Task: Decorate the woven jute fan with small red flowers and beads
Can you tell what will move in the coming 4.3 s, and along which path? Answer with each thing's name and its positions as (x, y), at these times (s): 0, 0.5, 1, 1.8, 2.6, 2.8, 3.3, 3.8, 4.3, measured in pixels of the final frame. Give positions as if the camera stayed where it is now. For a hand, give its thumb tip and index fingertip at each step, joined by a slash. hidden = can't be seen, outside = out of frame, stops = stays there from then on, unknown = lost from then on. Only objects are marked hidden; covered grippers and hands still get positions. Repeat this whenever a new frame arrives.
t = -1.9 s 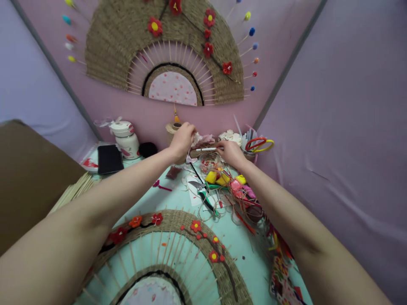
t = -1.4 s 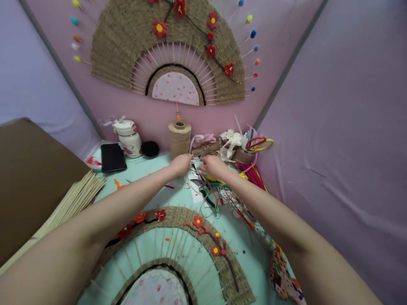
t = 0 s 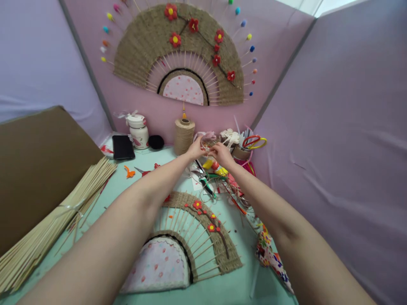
woven jute fan with red flowers: (167, 227) (167, 227) (167, 227) (167, 227) (167, 227) (167, 227) (152, 232) (157, 195) (172, 167)
clear plastic container of beads: (209, 147) (213, 147) (229, 205) (252, 271) (238, 214) (244, 228) stops
left hand: (209, 154)/(205, 135) (212, 151)/(206, 128) (213, 211)/(207, 172) (187, 154)/(189, 148) outside/(147, 300) outside/(134, 291) (148, 288)/(149, 274) (142, 260)/(140, 235) (157, 213)/(155, 199)
right hand: (210, 153)/(209, 153) (218, 149)/(216, 152) (246, 210)/(243, 214) (281, 288)/(272, 287) (248, 223)/(243, 221) (234, 248)/(232, 225) (189, 287)/(178, 267) outside outside/(321, 292)

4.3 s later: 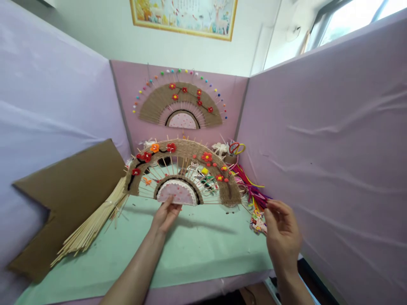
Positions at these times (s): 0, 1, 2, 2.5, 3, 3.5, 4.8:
woven jute fan with red flowers: (179, 172) (161, 174) (164, 175) (163, 173) (164, 173) (164, 173) (170, 174)
left hand: (172, 198)/(170, 189) (153, 190)/(158, 182) (154, 192)/(156, 184) (153, 193)/(156, 184) (154, 193)/(156, 184) (154, 193)/(157, 184) (159, 194)/(159, 184)
right hand: (266, 210)/(267, 205) (226, 191)/(225, 186) (233, 184)/(229, 184) (229, 183)/(230, 180) (225, 184)/(227, 182) stops

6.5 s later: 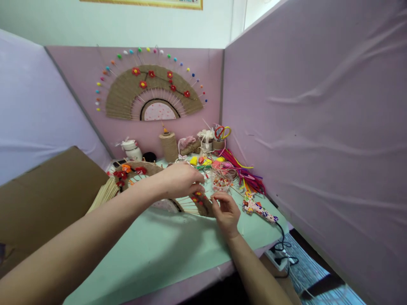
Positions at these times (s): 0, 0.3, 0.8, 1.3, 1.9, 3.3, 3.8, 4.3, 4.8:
small red bead: (212, 198) (214, 197) (208, 175) (208, 173) hidden hidden (208, 170) hidden hidden
left hand: (200, 187)/(198, 186) (195, 186)/(193, 192) (203, 178)/(200, 182) (205, 175)/(204, 176) (203, 173)/(201, 177) (205, 175)/(201, 177) (205, 172)/(205, 169) stops
right hand: (214, 200)/(214, 199) (216, 198)/(216, 197) (211, 178)/(209, 176) (210, 175)/(205, 177) (229, 183)/(225, 181) (230, 200)/(228, 202) (208, 168)/(208, 175) (218, 173)/(215, 174) (255, 212)/(254, 198)

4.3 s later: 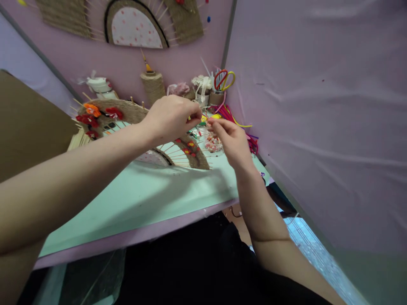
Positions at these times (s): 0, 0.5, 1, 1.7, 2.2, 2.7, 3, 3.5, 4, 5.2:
floral patterned hot glue gun: (246, 163) (244, 162) (249, 144) (234, 132) (233, 135) (232, 136) (231, 135) stops
right hand: (215, 124)/(210, 126) (243, 169)/(244, 157) (244, 151)/(235, 154) (222, 143)/(211, 144) (224, 144)/(210, 155) (223, 145)/(210, 158) (222, 145)/(211, 159) (221, 146)/(209, 159) (221, 146)/(210, 161) (220, 146)/(213, 164)

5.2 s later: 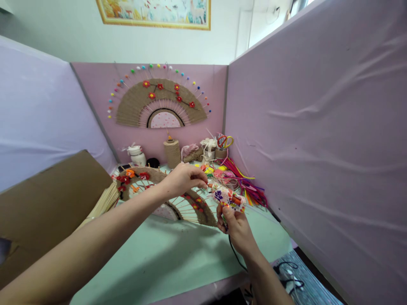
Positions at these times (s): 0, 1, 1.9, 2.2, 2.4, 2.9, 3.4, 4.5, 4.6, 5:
floral patterned hot glue gun: (228, 199) (229, 199) (230, 200) (229, 200) (229, 200) (229, 200) (230, 200) (230, 201) (233, 201) (240, 194)
right hand: (223, 204)/(220, 221) (223, 205)/(221, 220) (214, 210)/(219, 216) (213, 210)/(220, 219) (213, 210)/(220, 219) (214, 210)/(218, 215) (214, 210)/(220, 217) (214, 211)/(220, 218) (215, 211)/(217, 212) (219, 201)/(220, 199)

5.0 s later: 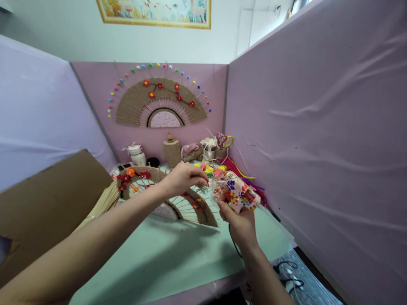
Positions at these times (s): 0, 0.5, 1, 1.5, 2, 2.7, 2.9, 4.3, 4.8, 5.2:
floral patterned hot glue gun: (240, 193) (232, 200) (230, 201) (229, 201) (229, 201) (228, 201) (228, 201) (256, 228) stops
left hand: (205, 182)/(207, 184) (204, 177)/(207, 182) (205, 183)/(207, 185) (205, 183)/(207, 185) (205, 184)/(206, 185) (205, 183)/(206, 186) (205, 183)/(206, 186) (207, 180)/(207, 183) (205, 179)/(207, 182) (153, 153)/(153, 157)
right hand: (220, 200)/(220, 198) (215, 208)/(215, 209) (215, 210)/(216, 211) (216, 209)/(218, 215) (216, 209)/(220, 215) (216, 209)/(219, 214) (216, 209)/(219, 216) (229, 209)/(228, 198) (196, 195)/(194, 195) (196, 195)/(195, 196)

